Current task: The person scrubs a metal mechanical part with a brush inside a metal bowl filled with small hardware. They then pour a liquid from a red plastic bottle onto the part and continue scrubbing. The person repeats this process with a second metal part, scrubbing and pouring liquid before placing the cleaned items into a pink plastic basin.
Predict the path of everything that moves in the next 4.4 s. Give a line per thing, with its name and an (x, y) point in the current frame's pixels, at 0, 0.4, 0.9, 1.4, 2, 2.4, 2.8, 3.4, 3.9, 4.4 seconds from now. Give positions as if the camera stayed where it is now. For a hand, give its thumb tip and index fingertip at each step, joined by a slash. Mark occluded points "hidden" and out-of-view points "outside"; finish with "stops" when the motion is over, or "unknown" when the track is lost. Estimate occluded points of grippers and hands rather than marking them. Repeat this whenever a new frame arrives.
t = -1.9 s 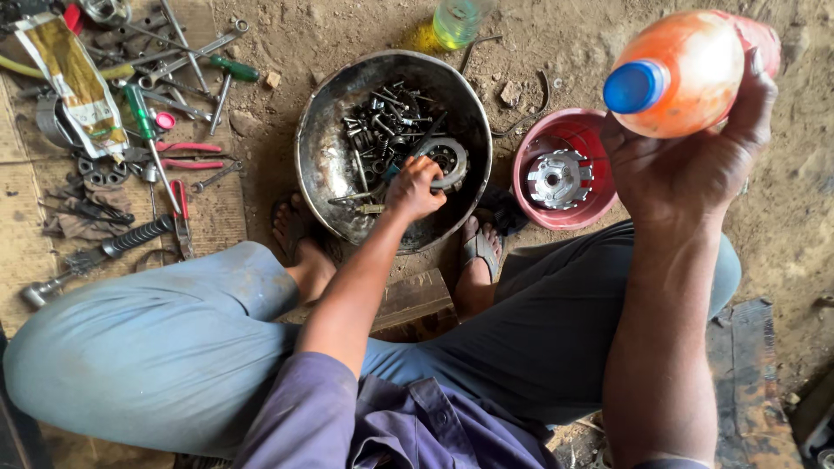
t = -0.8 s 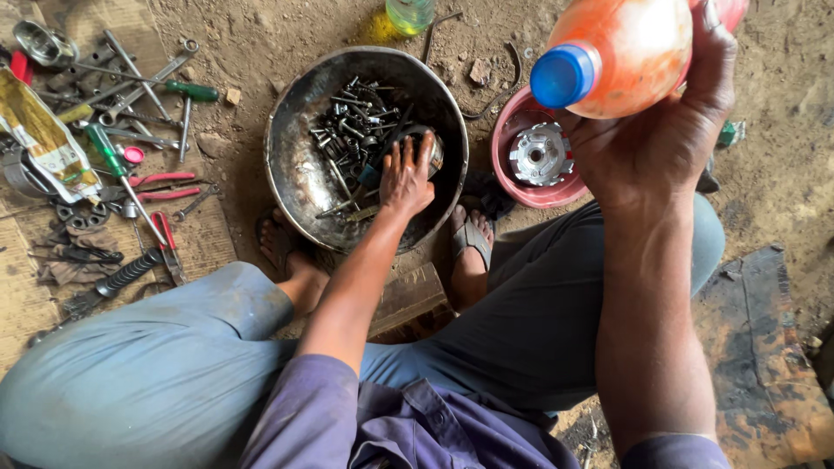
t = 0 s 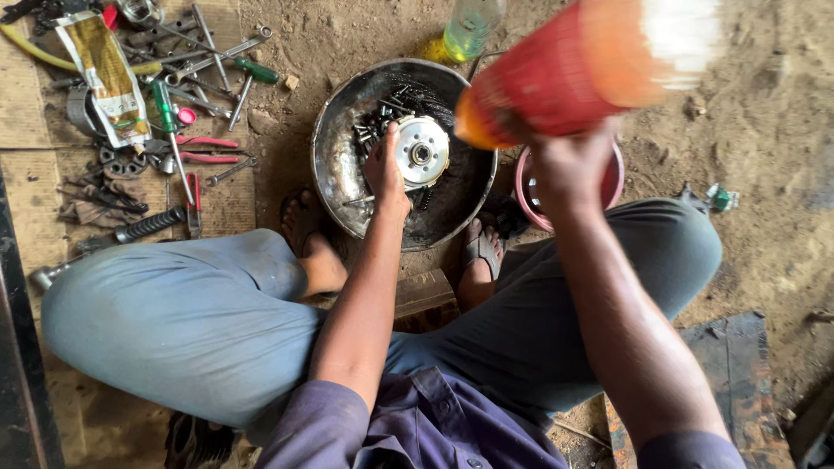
red-labelled plastic bottle with blue cap: (580, 68) (517, 69) (524, 64) (547, 61) (547, 58) (578, 55) (595, 50) (599, 49) (572, 53) (579, 51)
round metal clutch plate assembly: (420, 152) (426, 144) (427, 137) (436, 140) (427, 129) (416, 124) (416, 122) (428, 132) (430, 129) (438, 133)
left hand: (397, 129)/(400, 134) (420, 144)/(416, 134) (413, 124)/(406, 118) (401, 123)/(409, 126) (402, 127)/(401, 113) (396, 131)/(389, 112) (392, 132)/(395, 109) (404, 138)/(399, 110) (391, 121)/(408, 112) (424, 119)/(412, 99)
right hand: (510, 111)/(556, 69) (461, 124)/(493, 70) (465, 116)/(498, 67) (479, 112)/(516, 59) (484, 111)/(517, 64) (502, 96)/(544, 51) (520, 90)/(582, 44) (527, 89)/(593, 45) (504, 101)/(544, 57) (505, 101)/(549, 56)

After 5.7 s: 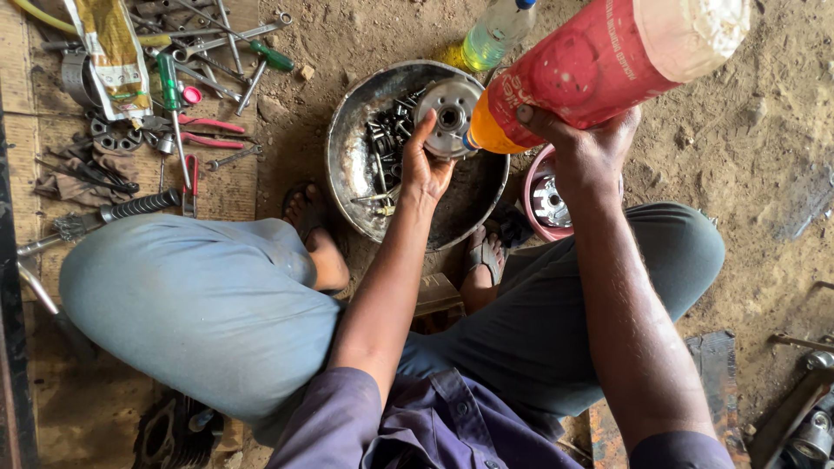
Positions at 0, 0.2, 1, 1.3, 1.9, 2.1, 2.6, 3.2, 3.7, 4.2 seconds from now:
red-labelled plastic bottle with blue cap: (599, 65) (603, 62) (612, 68) (601, 74) (627, 72) (650, 68) (663, 65) (643, 65) (535, 98) (527, 94)
round metal clutch plate assembly: (450, 119) (454, 120) (440, 122) (437, 129) (430, 130) (446, 110) (463, 121) (461, 108) (398, 107) (368, 111)
left hand: (426, 115)/(439, 108) (418, 109)/(441, 96) (393, 99)/(436, 83) (398, 97)/(441, 101) (389, 114)/(432, 107) (429, 104)/(427, 93) (453, 101)/(445, 97) (431, 105)/(435, 94) (362, 103)/(380, 92) (322, 113)/(343, 84)
right hand: (525, 115)/(562, 73) (529, 114)/(578, 69) (540, 117)/(598, 72) (540, 121)/(597, 70) (549, 124)/(609, 65) (573, 112)/(641, 62) (594, 101)/(671, 65) (622, 66)/(613, 54) (555, 80)/(532, 95) (558, 79)/(523, 99)

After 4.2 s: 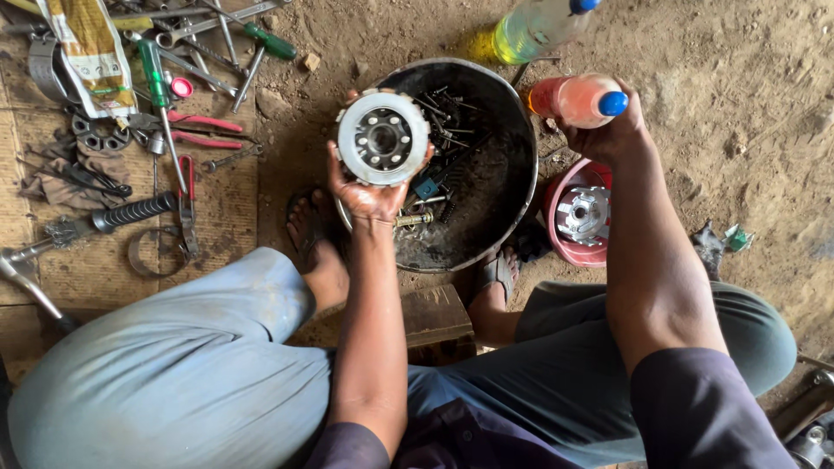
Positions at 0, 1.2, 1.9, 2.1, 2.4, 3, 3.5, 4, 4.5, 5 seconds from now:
red-labelled plastic bottle with blue cap: (576, 100) (561, 75) stops
round metal clutch plate assembly: (382, 138) (390, 143) (392, 143) (395, 149) (406, 156) (417, 150) (405, 143) (411, 145) (414, 147) (407, 156)
black-handled brush with blue head: (440, 172) (459, 150) (460, 182) (490, 167) (459, 173) (449, 172) (474, 201) (432, 162) (471, 164) (459, 179)
left hand: (327, 145)/(353, 99) (370, 132)/(371, 111) (351, 137)/(377, 123) (357, 141)/(382, 127) (369, 142)/(399, 133) (396, 133)/(418, 128) (385, 135)/(400, 125) (405, 155)/(406, 143) (377, 140)/(402, 127) (368, 133)/(396, 129)
right hand: (616, 76)/(568, 92) (442, 153)/(450, 164) (457, 181)/(458, 177) (463, 159)/(469, 161) (420, 162)/(431, 165) (426, 188)/(432, 181) (438, 188)/(436, 178) (436, 168)/(435, 161) (442, 156)/(439, 142) (419, 181)/(418, 172)

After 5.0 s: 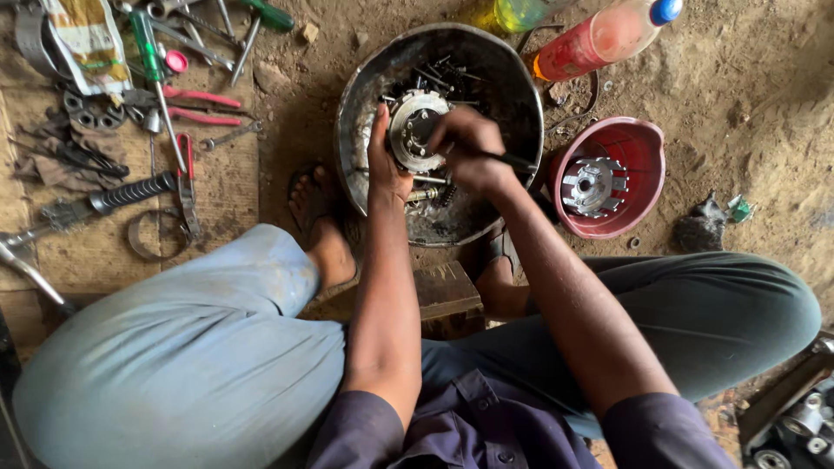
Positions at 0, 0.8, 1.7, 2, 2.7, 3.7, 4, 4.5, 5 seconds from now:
round metal clutch plate assembly: (420, 132) (406, 119) (413, 132) (414, 136) (412, 138) (413, 133) (396, 129) stops
black-handled brush with blue head: (480, 152) (491, 156) (504, 114) (497, 123) (528, 111) (454, 176) (486, 143) (497, 108) (479, 143)
left hand: (379, 107)/(408, 103) (362, 112)/(389, 97) (375, 124)/(394, 112) (377, 124)/(393, 113) (372, 125)/(400, 114) (370, 124)/(392, 116) (355, 128)/(379, 110) (362, 124)/(377, 106) (353, 118)/(385, 100)
right hand: (435, 157)/(435, 147) (474, 158)/(473, 151) (469, 118)/(472, 113) (473, 127)/(472, 121) (496, 119)/(493, 109) (432, 168)/(428, 164) (477, 144)/(480, 138) (464, 140)/(463, 114) (441, 151)/(436, 134)

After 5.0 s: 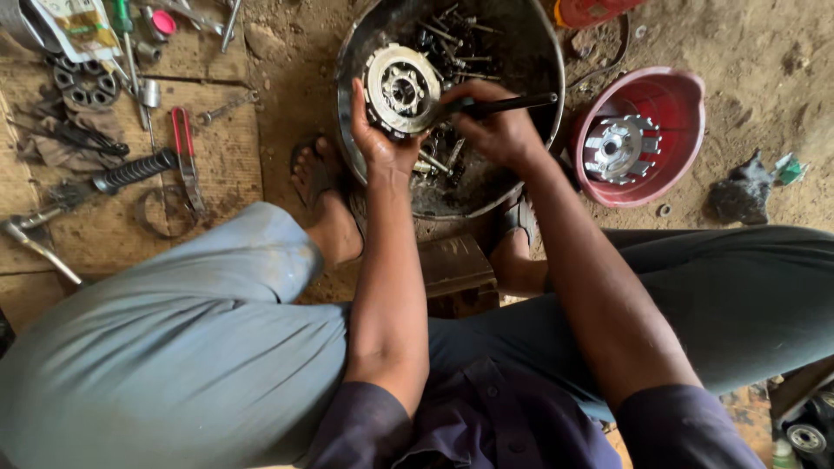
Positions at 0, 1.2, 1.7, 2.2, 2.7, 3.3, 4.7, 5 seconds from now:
red-labelled plastic bottle with blue cap: (594, 10) (642, 2) outside (739, 57) (761, 57) (706, 74) (760, 69) (730, 65)
round metal clutch plate assembly: (401, 90) (433, 69) (492, 81) (494, 92) (489, 89) (499, 78) (492, 69) (492, 69)
left hand: (351, 81)/(386, 60) (416, 76)/(407, 58) (489, 68)/(482, 49) (489, 91)/(484, 66) (466, 67)/(472, 49) (456, 51)/(479, 32) (448, 45)/(492, 38) (447, 38)/(497, 33)
right hand: (449, 116)/(442, 97) outside outside (621, 85)/(677, 53) (631, 80)/(709, 44) (578, 111)/(634, 67) (621, 84)/(683, 49) (604, 74)/(678, 31)

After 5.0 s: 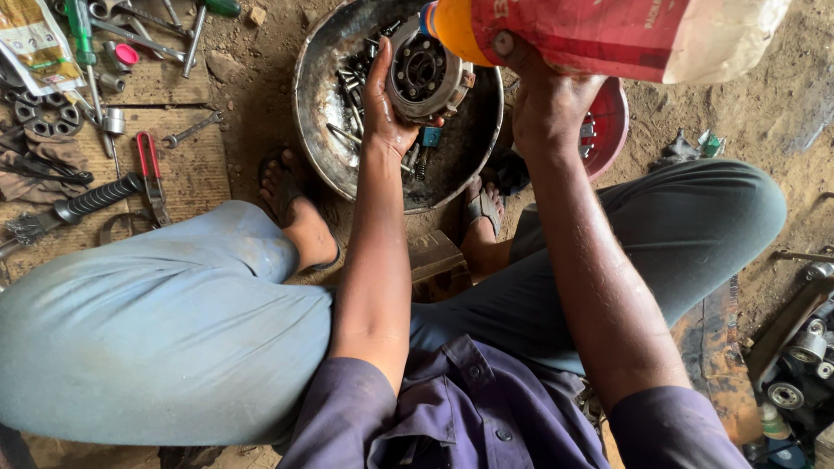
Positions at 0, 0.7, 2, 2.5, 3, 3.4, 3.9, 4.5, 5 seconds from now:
red-labelled plastic bottle with blue cap: (602, 31) (601, 36) (579, 46) (642, 31) (627, 30) (627, 39) (642, 36) (625, 31) (626, 31)
round metal clutch plate assembly: (425, 72) (419, 62) (400, 44) (408, 60) (414, 66) (415, 46) (420, 49) (434, 53) (431, 60)
left hand: (381, 45)/(426, 45) (368, 49)/(394, 38) (370, 44)/(377, 19) (368, 48)/(386, 34) (381, 57)/(391, 39) (370, 49)/(385, 29) (377, 52)/(396, 21) (405, 53)/(395, 18) (376, 52)/(420, 37)
right hand: (505, 48)/(550, 5) (505, 64)/(541, 17) (494, 90)/(516, 54) (554, 56)/(609, 14) (539, 55)/(574, 17) (525, 71)/(561, 31) (538, 49)/(579, 10) (525, 44)/outside (525, 51)/(581, 3)

